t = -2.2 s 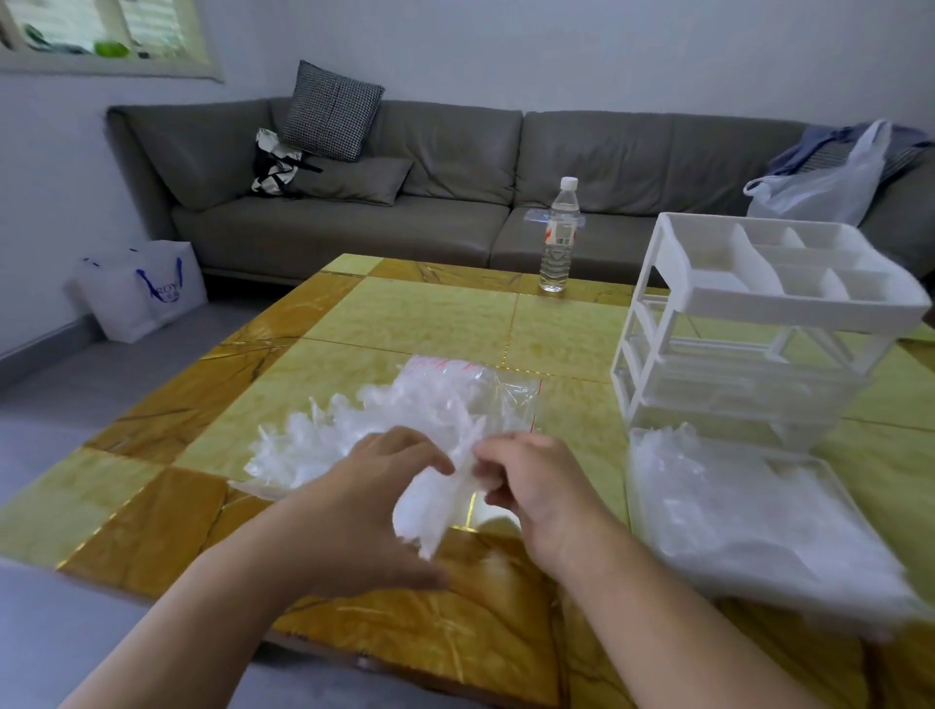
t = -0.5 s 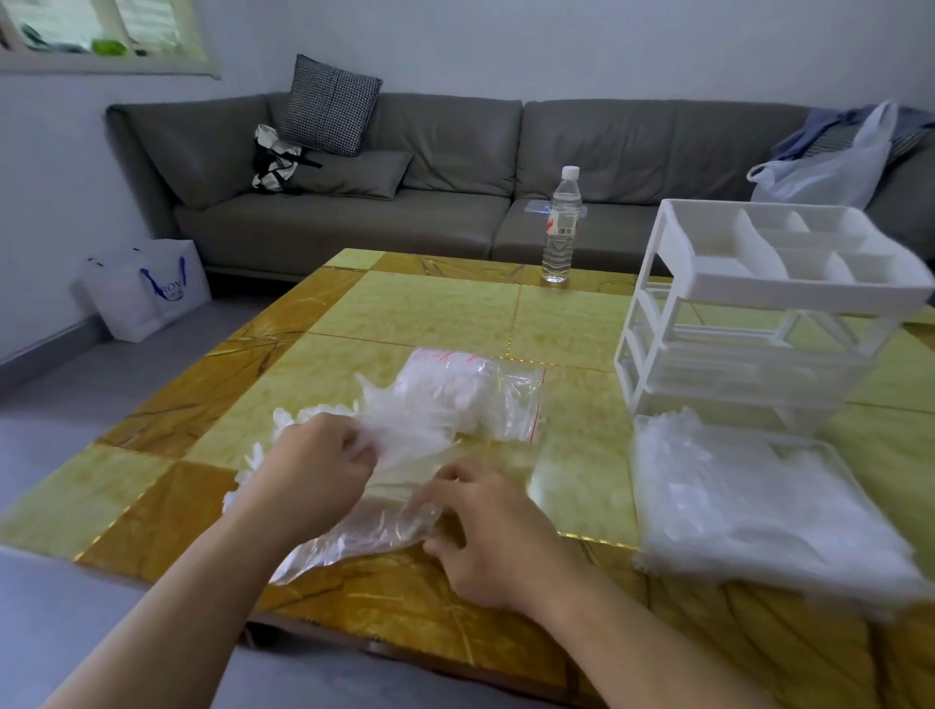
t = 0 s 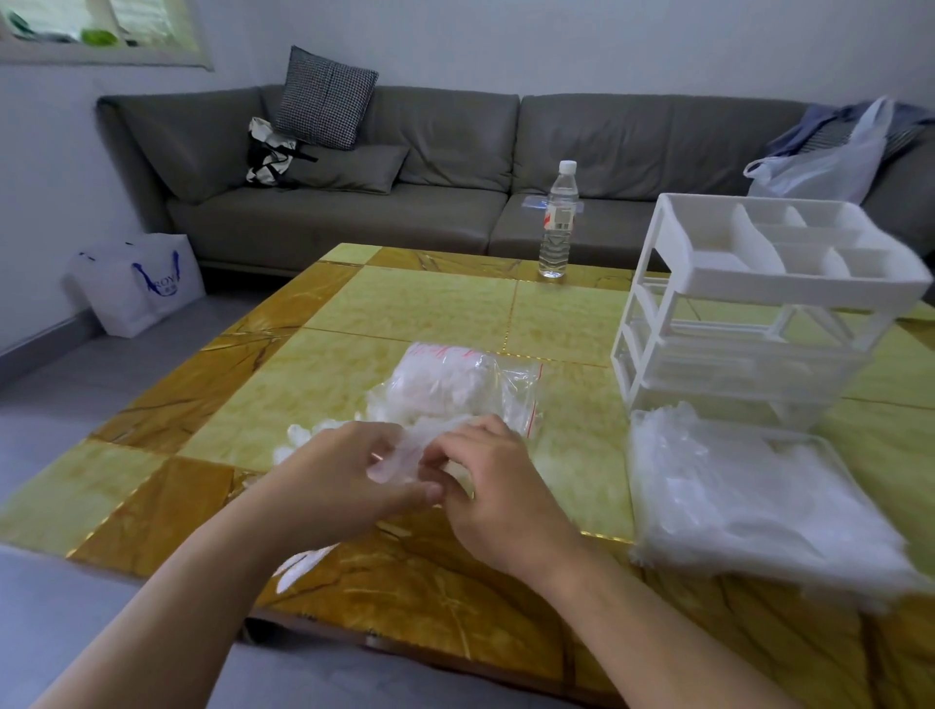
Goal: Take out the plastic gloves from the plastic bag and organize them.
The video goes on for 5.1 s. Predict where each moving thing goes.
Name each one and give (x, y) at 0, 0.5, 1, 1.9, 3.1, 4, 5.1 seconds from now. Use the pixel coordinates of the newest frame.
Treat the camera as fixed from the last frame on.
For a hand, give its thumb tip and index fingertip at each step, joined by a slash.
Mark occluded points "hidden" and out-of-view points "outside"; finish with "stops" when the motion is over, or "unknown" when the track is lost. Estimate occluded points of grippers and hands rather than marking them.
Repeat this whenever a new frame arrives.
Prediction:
bunch of clear plastic gloves: (383, 475) (394, 502) (379, 515) (405, 529) (416, 522) (518, 480) (548, 451)
left hand: (449, 487)/(423, 473) (393, 440)/(388, 467) (416, 493)/(388, 508) (417, 491)/(389, 500) (466, 453)/(473, 486) (445, 430)/(447, 447) (548, 559)/(576, 543)
right hand: (431, 470)/(422, 474) (495, 481)/(473, 454) (443, 493)/(433, 491) (494, 527)/(446, 504) (468, 462)/(478, 491) (563, 435)/(594, 439) (597, 452)/(613, 464)

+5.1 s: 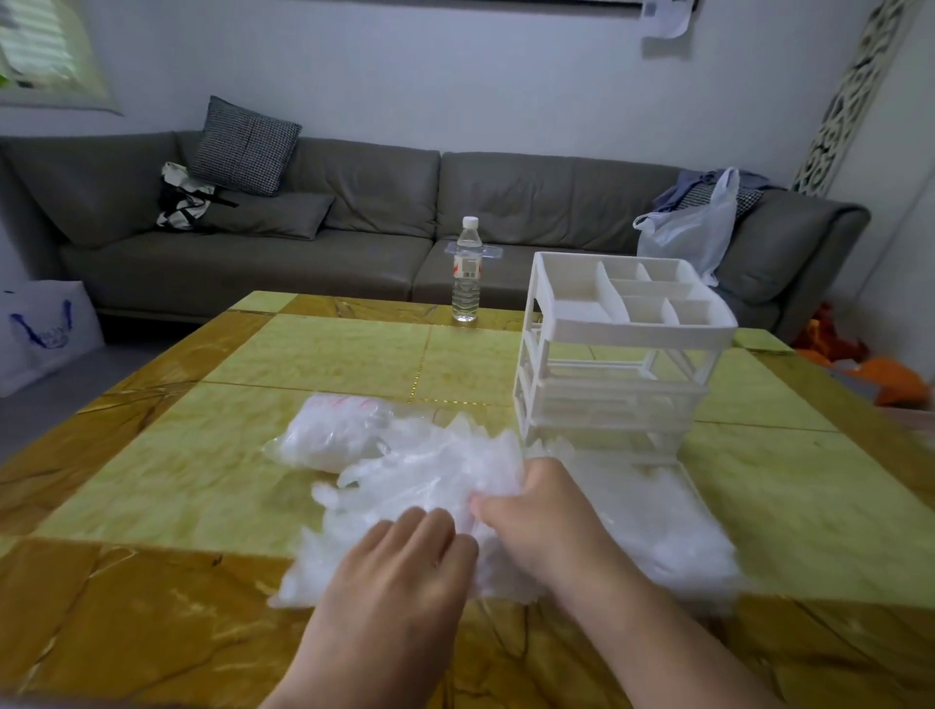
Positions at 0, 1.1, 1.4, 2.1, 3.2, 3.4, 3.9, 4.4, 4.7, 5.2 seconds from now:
bunch of clear plastic gloves: (424, 497) (630, 527) (631, 523) (613, 519) (601, 504) (615, 509) (610, 518) (621, 518) stops
left hand: (423, 605)/(445, 586) (628, 541)/(592, 461) (625, 536)/(577, 462) (627, 520)/(591, 471) (613, 537)/(576, 492) (615, 526)/(612, 475) (587, 506)/(552, 466) (579, 499)/(543, 454) (571, 491)/(575, 435) (597, 523)/(589, 473)
right hand: (471, 493)/(484, 504) (672, 484)/(672, 491) (685, 500)/(682, 490) (623, 528)/(620, 481) (611, 552)/(587, 463) (612, 546)/(587, 478) (624, 528)/(605, 462) (684, 510)/(652, 483) (675, 525)/(646, 512) (650, 532)/(641, 515)

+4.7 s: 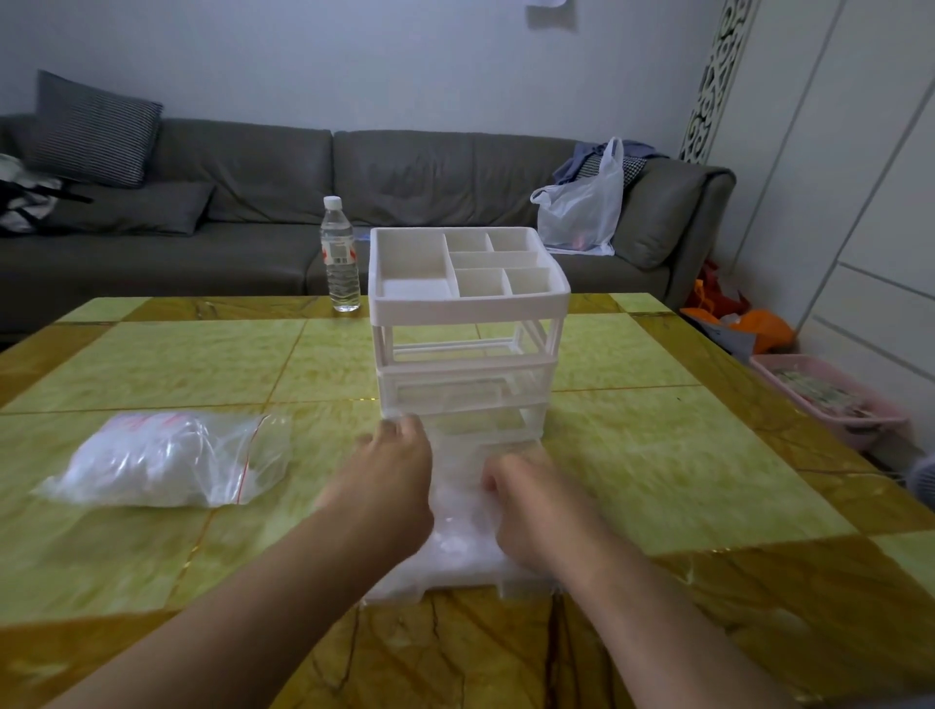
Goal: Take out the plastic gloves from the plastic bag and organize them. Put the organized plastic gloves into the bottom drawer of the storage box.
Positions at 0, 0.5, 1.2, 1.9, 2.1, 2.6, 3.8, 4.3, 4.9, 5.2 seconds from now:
bunch of clear plastic gloves: (460, 509) (468, 508) (463, 505) (460, 505) (464, 515) (465, 508) (463, 480) (488, 378) (484, 351) (474, 359)
clear plastic drawer: (460, 522) (460, 522) (460, 522) (460, 522) (460, 522) (460, 522) (466, 519) (493, 414) (485, 389) (476, 388)
left hand: (404, 488)/(413, 426) (446, 515)/(442, 463) (456, 523)/(437, 479) (458, 490)/(438, 453) (476, 473)/(465, 483) (456, 513)/(430, 479) (429, 582)/(409, 498) (451, 454)/(422, 393) (438, 418)/(391, 349) (430, 417)/(380, 353)
right hand: (518, 506)/(493, 496) (495, 517)/(491, 499) (509, 536)/(494, 461) (485, 534)/(451, 465) (488, 539)/(453, 471) (500, 534)/(466, 453) (526, 579)/(520, 468) (554, 446)/(558, 373) (547, 424)/(549, 344) (529, 405)/(551, 352)

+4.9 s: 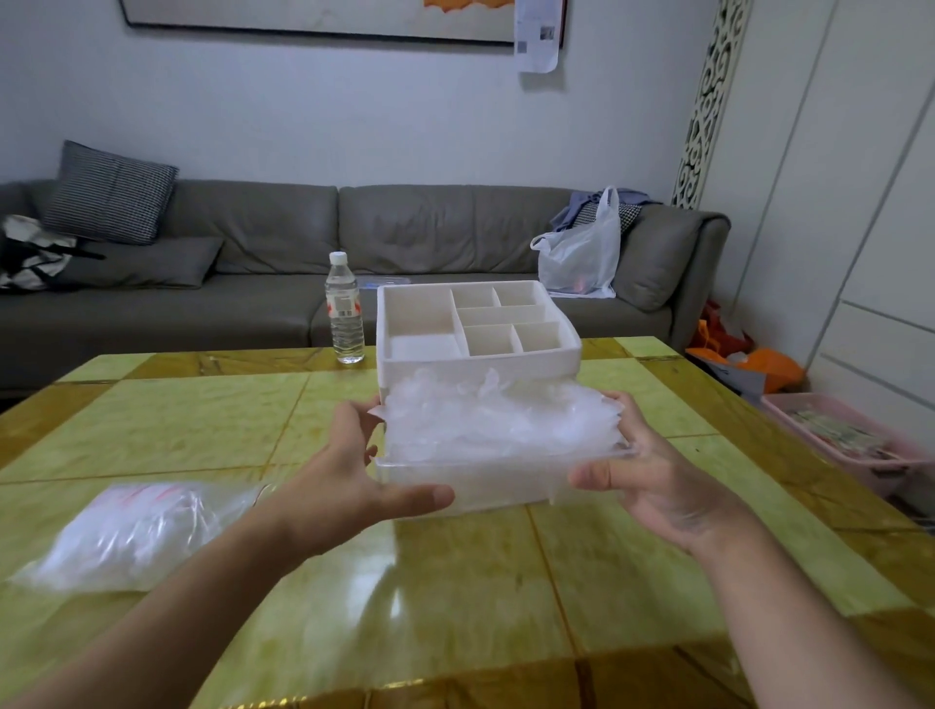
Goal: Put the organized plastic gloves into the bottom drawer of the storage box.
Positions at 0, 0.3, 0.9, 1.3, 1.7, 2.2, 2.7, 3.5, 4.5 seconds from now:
bunch of clear plastic gloves: (497, 417) (486, 426) (496, 471) (482, 481) (482, 485) (465, 480) (467, 468) stops
clear plastic drawer: (500, 460) (490, 459) (494, 505) (482, 503) (478, 505) (469, 505) (468, 504) (472, 509) (470, 501)
left hand: (451, 495)/(398, 414) (441, 494)/(387, 420) (443, 565)/(455, 469) (485, 531)/(472, 485) (496, 519)/(474, 469) (477, 492)/(435, 511) (448, 459)/(413, 510) (476, 496)/(459, 495) (467, 488)/(457, 501)
right hand: (569, 500)/(563, 404) (547, 476)/(565, 412) (560, 497)/(571, 429) (518, 484)/(514, 502) (513, 479)/(518, 507) (499, 483)/(513, 502) (476, 493)/(452, 480) (509, 486)/(508, 455) (481, 482)/(497, 502)

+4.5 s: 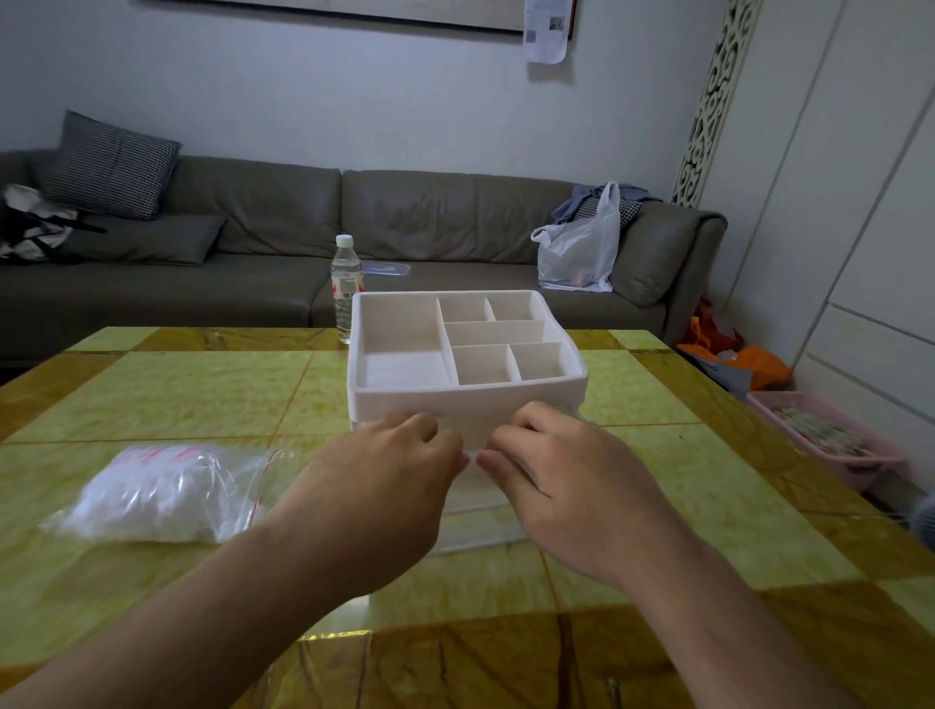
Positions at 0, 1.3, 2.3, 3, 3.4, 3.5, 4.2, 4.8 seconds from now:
bunch of clear plastic gloves: (470, 436) (465, 438) (474, 432) (454, 429) (498, 390) stops
clear plastic drawer: (470, 462) (463, 456) (468, 447) (458, 439) (461, 435) (462, 436) (503, 392) (503, 392)
clear plastic drawer: hidden (458, 480) (458, 480) (458, 480) (458, 480) (458, 480) (458, 480) (486, 462)
left hand: (469, 449)/(458, 462) (387, 455)/(337, 390) (460, 489)/(469, 416) (392, 454)/(393, 412) (392, 452)/(371, 399) (388, 438)/(339, 385) (405, 421)/(382, 392) (417, 401)/(403, 382)
right hand: (481, 445)/(494, 466) (536, 431)/(595, 377) (493, 458)/(479, 407) (505, 449)/(489, 414) (540, 427)/(588, 379) (530, 427)/(565, 386) (536, 470)/(532, 474) (508, 464)/(496, 489)

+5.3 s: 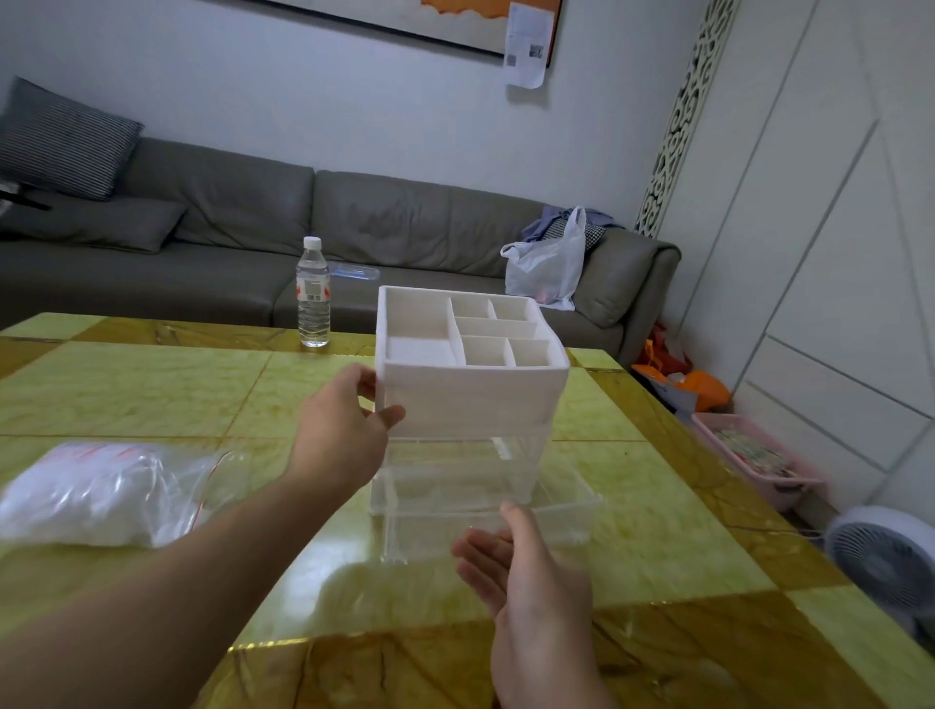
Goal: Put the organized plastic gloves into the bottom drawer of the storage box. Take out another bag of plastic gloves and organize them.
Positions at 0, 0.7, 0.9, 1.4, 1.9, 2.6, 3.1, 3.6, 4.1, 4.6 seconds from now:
clear plastic drawer: (482, 512) (444, 568) (431, 561) stops
red-striped zip bag of gloves: (117, 494) (117, 494) (117, 494) (117, 494) (155, 528) (138, 593) (145, 590) (99, 551) (59, 522) (28, 516)
bunch of clear plastic gloves: hidden hidden hidden hidden hidden (163, 579) (192, 582) (225, 547) (223, 527) (221, 507)
left hand: (397, 403)/(385, 383) (353, 431)/(337, 406) (208, 490)/(237, 431) (105, 545)/(75, 436) (135, 559)/(127, 455) (114, 646)/(133, 509) (116, 642)/(121, 502) (66, 587)/(60, 476) (24, 550)/(4, 463) outside
right hand: (494, 506)/(477, 538) (447, 598)/(429, 654) (417, 627)/(396, 649) outside (265, 543)/(218, 528) (152, 621)/(173, 542) (254, 579)/(205, 562) (273, 546)/(232, 545) (297, 569)/(261, 509) (311, 558)/(293, 492)

